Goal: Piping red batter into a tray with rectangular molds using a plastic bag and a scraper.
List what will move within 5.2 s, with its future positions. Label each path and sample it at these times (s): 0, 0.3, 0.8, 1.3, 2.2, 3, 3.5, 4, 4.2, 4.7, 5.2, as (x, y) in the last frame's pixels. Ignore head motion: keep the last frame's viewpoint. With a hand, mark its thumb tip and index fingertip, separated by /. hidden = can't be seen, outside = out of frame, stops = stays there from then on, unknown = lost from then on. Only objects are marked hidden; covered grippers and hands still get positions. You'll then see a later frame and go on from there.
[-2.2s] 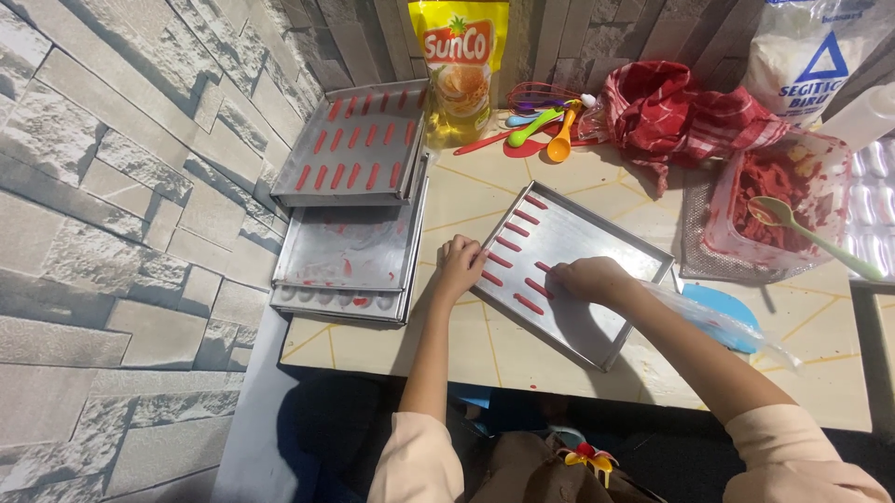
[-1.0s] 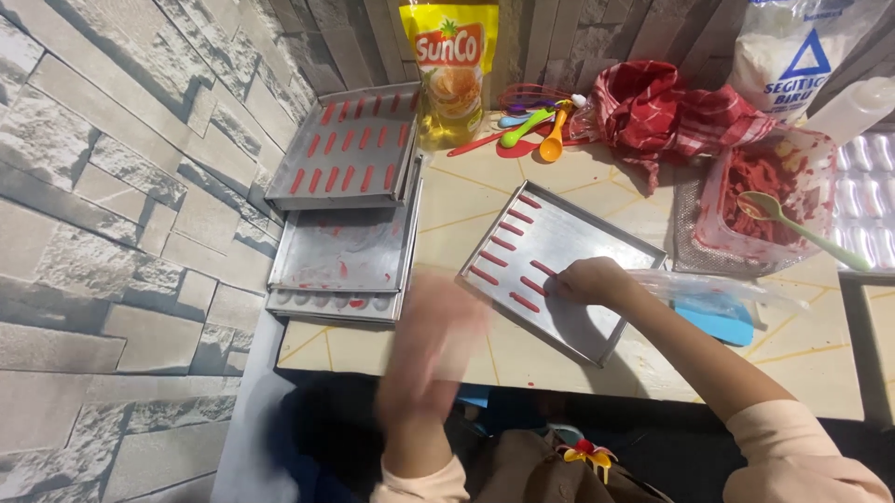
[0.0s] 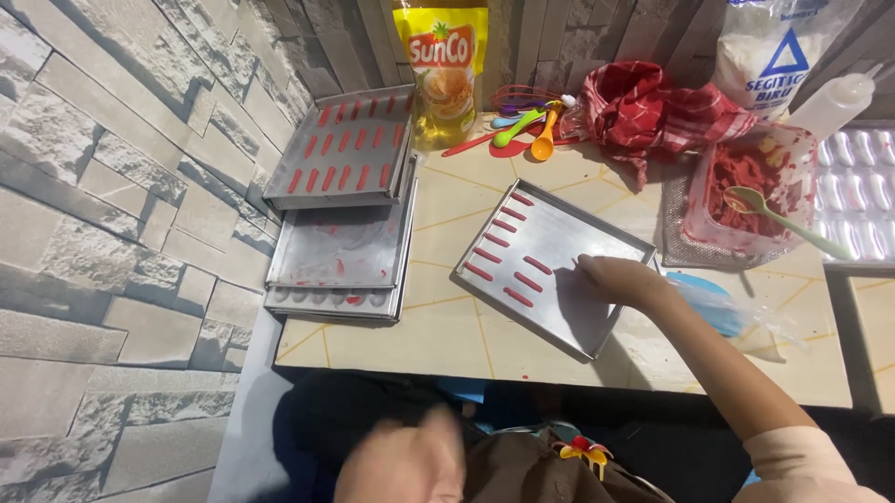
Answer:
square metal baking tray with two rows of red batter strips: (554, 267) (554, 267) (553, 269) (517, 257) (511, 252) stops
clear plastic piping bag with red batter: (685, 295) (673, 329) (630, 343) (634, 360) (615, 346) (602, 341) (608, 338) (615, 352) (611, 351) (606, 335) (607, 331)
blue plastic scraper: (706, 303) (706, 303) (706, 303) (706, 303) (671, 270) (623, 268) (616, 278) (612, 283) (613, 278) (615, 283) (606, 271)
left hand: (507, 450)/(552, 406) (466, 251)/(482, 248) (553, 357)/(557, 338) (473, 317)/(475, 307) (610, 366)/(601, 346) (599, 350)/(584, 329) (595, 358)/(608, 357) (603, 384)/(602, 389) (594, 381)/(595, 385) (591, 371)/(594, 378) (599, 371)/(582, 375)
right hand: (588, 278)/(587, 275) (590, 271)/(583, 264) (602, 253)/(598, 245) (661, 273)/(668, 275) (671, 299)/(672, 284) (646, 307)/(626, 289) (632, 319)/(617, 291) (631, 306)/(612, 286) (644, 296)/(623, 276) (652, 316)/(624, 297) (632, 300)/(613, 288)

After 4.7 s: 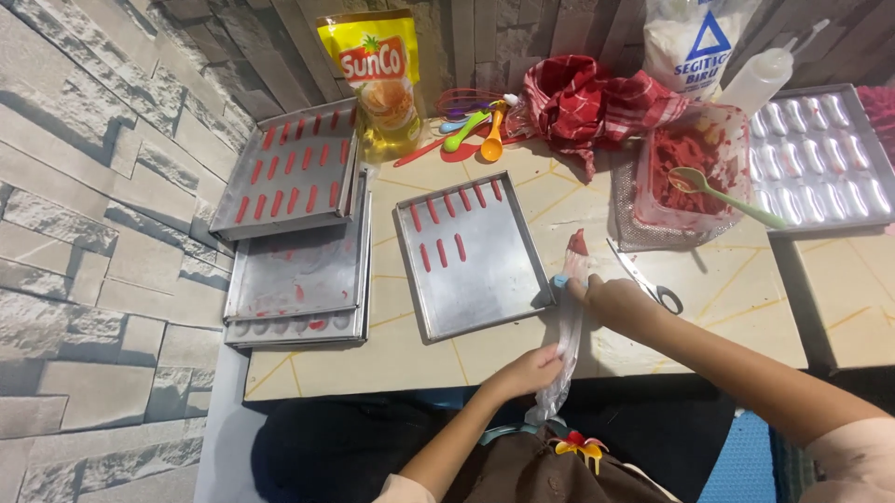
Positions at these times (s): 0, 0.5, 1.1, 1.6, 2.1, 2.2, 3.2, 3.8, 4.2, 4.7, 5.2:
square metal baking tray with two rows of red batter strips: (473, 257) (473, 257) (473, 257) (473, 257) (473, 257) (473, 257) (485, 260) (492, 265) stops
clear plastic piping bag with red batter: (569, 328) (567, 327) (572, 338) (557, 326) (568, 326) (574, 335) (561, 337) (546, 342) (548, 327) (535, 326) (538, 325)
blue plastic scraper: (562, 282) (557, 269) (558, 270) (607, 298) (596, 290) stops
left hand: (558, 367)/(562, 373) (563, 367)/(547, 374) (567, 381)/(555, 387) (549, 362)/(552, 372) (567, 363)/(567, 372) (563, 379)/(558, 386) (463, 354)/(461, 346) (406, 266)/(392, 249) (417, 267)/(405, 248) stops
right hand: (611, 304)/(583, 288) (594, 290)/(574, 280) (588, 290)/(570, 280) (649, 301)/(622, 282) (587, 296)/(562, 278) (594, 252)/(562, 255) (593, 245)/(592, 267) (552, 248)/(551, 272) (521, 241)/(527, 244) (491, 244)/(506, 244) (491, 241)/(504, 243)

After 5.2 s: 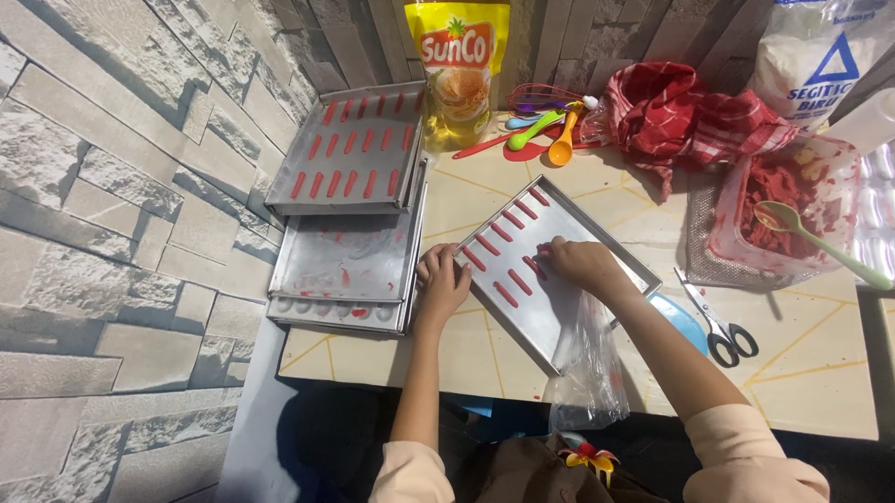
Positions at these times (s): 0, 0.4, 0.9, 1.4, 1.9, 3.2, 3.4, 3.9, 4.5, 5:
clear plastic piping bag with red batter: (587, 349) (586, 349) (585, 349) (586, 350) (588, 353) (593, 363) (594, 363) (600, 346) (604, 348) (630, 348)
right hand: (549, 254)/(562, 257) (547, 254)/(561, 257) (546, 255)/(561, 258) (545, 256)/(564, 261) (548, 258)/(566, 265) (568, 273)/(573, 276) (567, 267)/(575, 271) (584, 248)/(598, 251) (585, 249)/(592, 253) (576, 245)/(578, 246)

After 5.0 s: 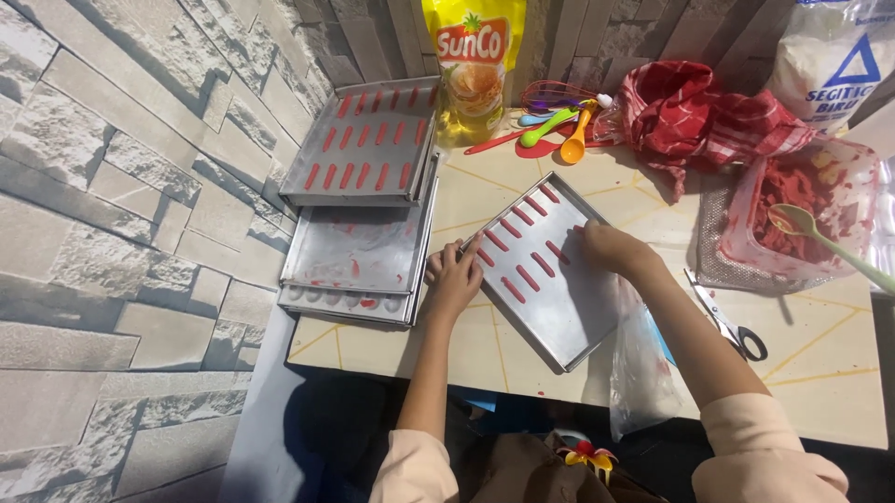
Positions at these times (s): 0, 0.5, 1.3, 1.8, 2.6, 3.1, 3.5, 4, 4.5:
clear plastic piping bag with red batter: (638, 347) (653, 347) (649, 345) (652, 346) (658, 348) (664, 352) (666, 356) (672, 361) (677, 361)
right hand: (586, 241)/(588, 243) (581, 243)/(587, 244) (563, 237)/(578, 240) (571, 243)/(578, 242) (580, 251)/(581, 248) (580, 253)/(585, 250) (583, 256)/(589, 253) (592, 262)/(591, 255) (602, 265)/(598, 259)

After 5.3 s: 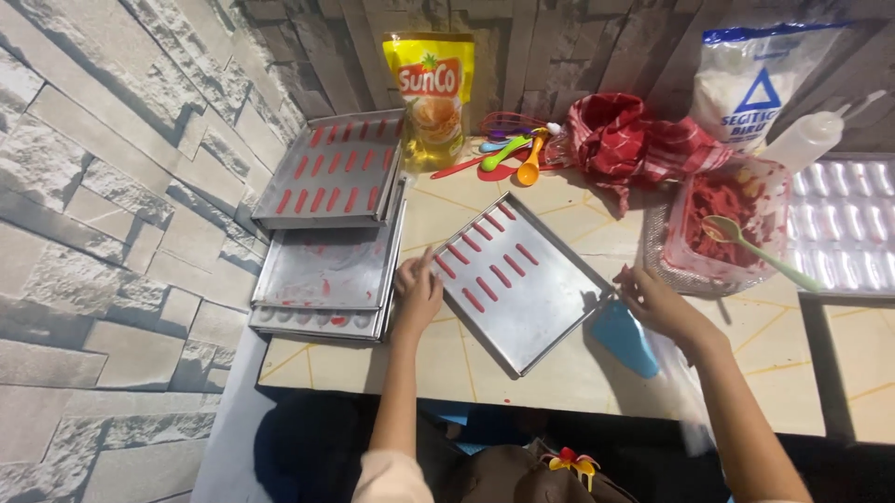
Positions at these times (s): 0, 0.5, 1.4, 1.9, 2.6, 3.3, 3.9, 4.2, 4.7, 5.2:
square metal baking tray with two rows of red batter strips: (517, 284) (503, 281) (486, 261) stops
clear plastic piping bag with red batter: (668, 361) (631, 390) (621, 390) (621, 390) (624, 387) (603, 360) (596, 352) (589, 348) (586, 344) (601, 338)
long pale green spoon: (759, 253) (759, 253) (759, 253) (759, 253) (740, 240) (759, 250) stops
left hand: (437, 282)/(433, 252) (482, 353)/(465, 317) (579, 401)/(585, 365) (578, 385)/(583, 355) (622, 421)/(619, 373) (609, 416)/(591, 349) (603, 404)/(580, 352) (568, 366)/(570, 346) (560, 340)/(561, 325) (575, 329)/(575, 323)
right hand: (619, 299)/(621, 288) (594, 315)/(600, 311) (650, 355)/(647, 336) (793, 299)/(811, 292) (745, 252)/(751, 254) (618, 397)/(612, 377) (607, 365)/(614, 359) (609, 353)/(612, 350) (632, 338)/(633, 320) (605, 351)/(640, 328)

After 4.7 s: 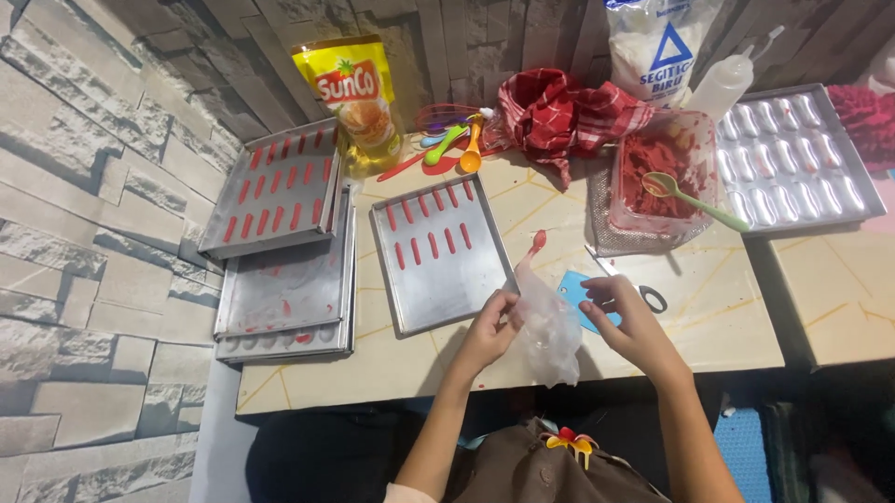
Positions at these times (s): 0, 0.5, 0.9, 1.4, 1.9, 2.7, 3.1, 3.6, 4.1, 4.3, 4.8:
clear plastic piping bag with red batter: (545, 319) (554, 311) (555, 311) (552, 321) (544, 341) (551, 338) (541, 334) (544, 330) (487, 345) (487, 320) hidden
long pale green spoon: (694, 201) (694, 201) (694, 201) (694, 201) (694, 201) (694, 201) (694, 201) (694, 201) (694, 201) (689, 192) (674, 162)
left hand: (520, 319)/(519, 305) (530, 307)/(529, 300) (524, 309)/(525, 297) (516, 321)/(520, 311) (512, 308)/(511, 292) (524, 318)/(524, 307) (516, 294)/(519, 291) (517, 294)/(514, 291) (468, 312)/(484, 320) (493, 311)/(496, 305) (594, 237)/(596, 210)
right hand: (583, 305)/(583, 288) (556, 323)/(584, 295) (592, 304)/(601, 273) (593, 313)/(579, 305) (564, 315)/(557, 313) (570, 293)/(562, 292) (550, 306)/(545, 290) (556, 294)/(555, 282) (688, 238)/(687, 223) (706, 206)/(733, 202) (691, 180)/(691, 162)

